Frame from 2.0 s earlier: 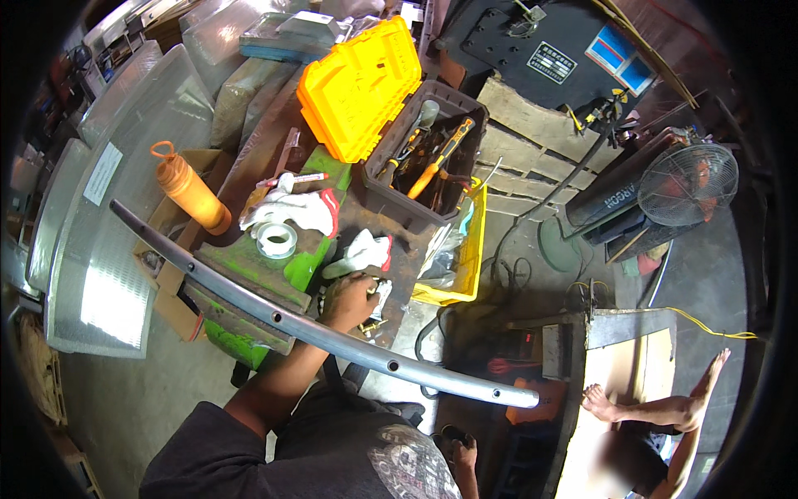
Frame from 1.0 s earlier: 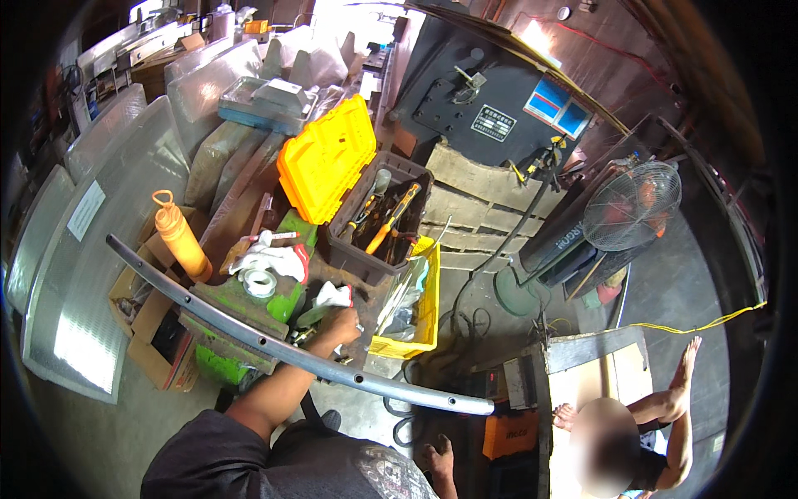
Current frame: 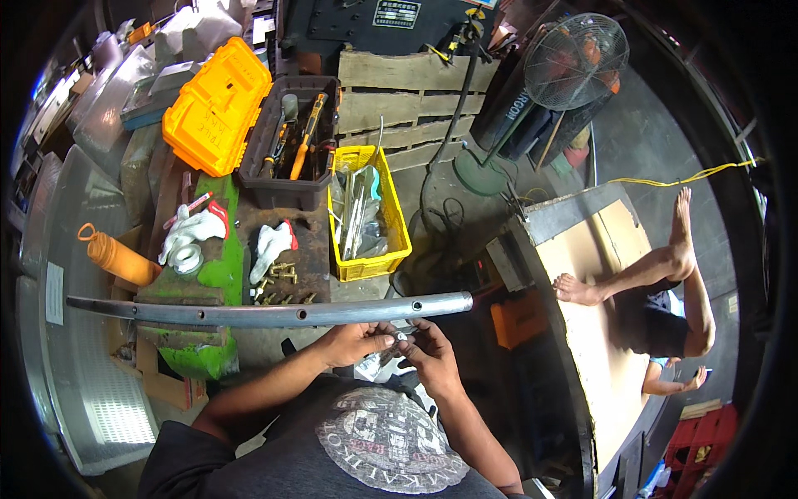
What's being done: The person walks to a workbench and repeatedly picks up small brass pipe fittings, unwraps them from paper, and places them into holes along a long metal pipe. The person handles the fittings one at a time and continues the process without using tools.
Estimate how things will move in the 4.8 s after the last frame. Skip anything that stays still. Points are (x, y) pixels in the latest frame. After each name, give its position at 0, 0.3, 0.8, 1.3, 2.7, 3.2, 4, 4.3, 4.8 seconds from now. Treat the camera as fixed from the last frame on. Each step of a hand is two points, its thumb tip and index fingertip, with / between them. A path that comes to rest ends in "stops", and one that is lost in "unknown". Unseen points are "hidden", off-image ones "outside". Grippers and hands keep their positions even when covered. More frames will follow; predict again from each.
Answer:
crumpled white sealant tube: (375, 358) (386, 361) (394, 364) (393, 364) (393, 368) (390, 367) (312, 266) (306, 263) (306, 263)
left hand: (391, 340)/(396, 337) (403, 344)/(405, 344) (409, 349)/(411, 349) (407, 346)/(409, 349) (407, 350)/(404, 357) (403, 349)/(398, 357) (312, 262)/(308, 256) (303, 261)/(297, 249) (270, 297)/(270, 289)
right hand: (400, 343)/(405, 322) (409, 350)/(415, 331) (418, 354)/(424, 335) (415, 353)/(424, 337) (413, 354)/(418, 337) (410, 354)/(414, 336) (427, 379)/(419, 360) (426, 377)/(416, 360) (428, 366)/(421, 353)

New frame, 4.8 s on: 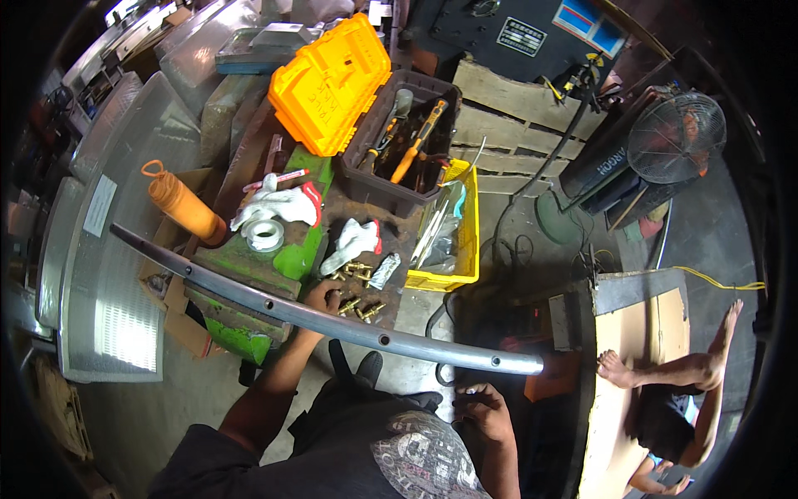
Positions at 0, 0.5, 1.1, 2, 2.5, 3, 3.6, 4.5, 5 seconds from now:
small brass valve fitting: hidden hidden hidden (371, 406) (319, 455) outside outside outside (292, 484)
left hand: (337, 293)/(339, 284) (360, 286)/(359, 278) (334, 320)/(333, 314) (360, 403)/(364, 388) (317, 456)/(317, 437) outside/(294, 494) outside (287, 491)/(281, 477) (279, 463)/(281, 458)
right hand: (467, 407)/(466, 393) (480, 400)/(480, 388) (461, 372)/(458, 365) (418, 418)/(389, 393) (368, 478)/(333, 439) outside/(304, 487) outside outside/(305, 483) outside/(295, 475)

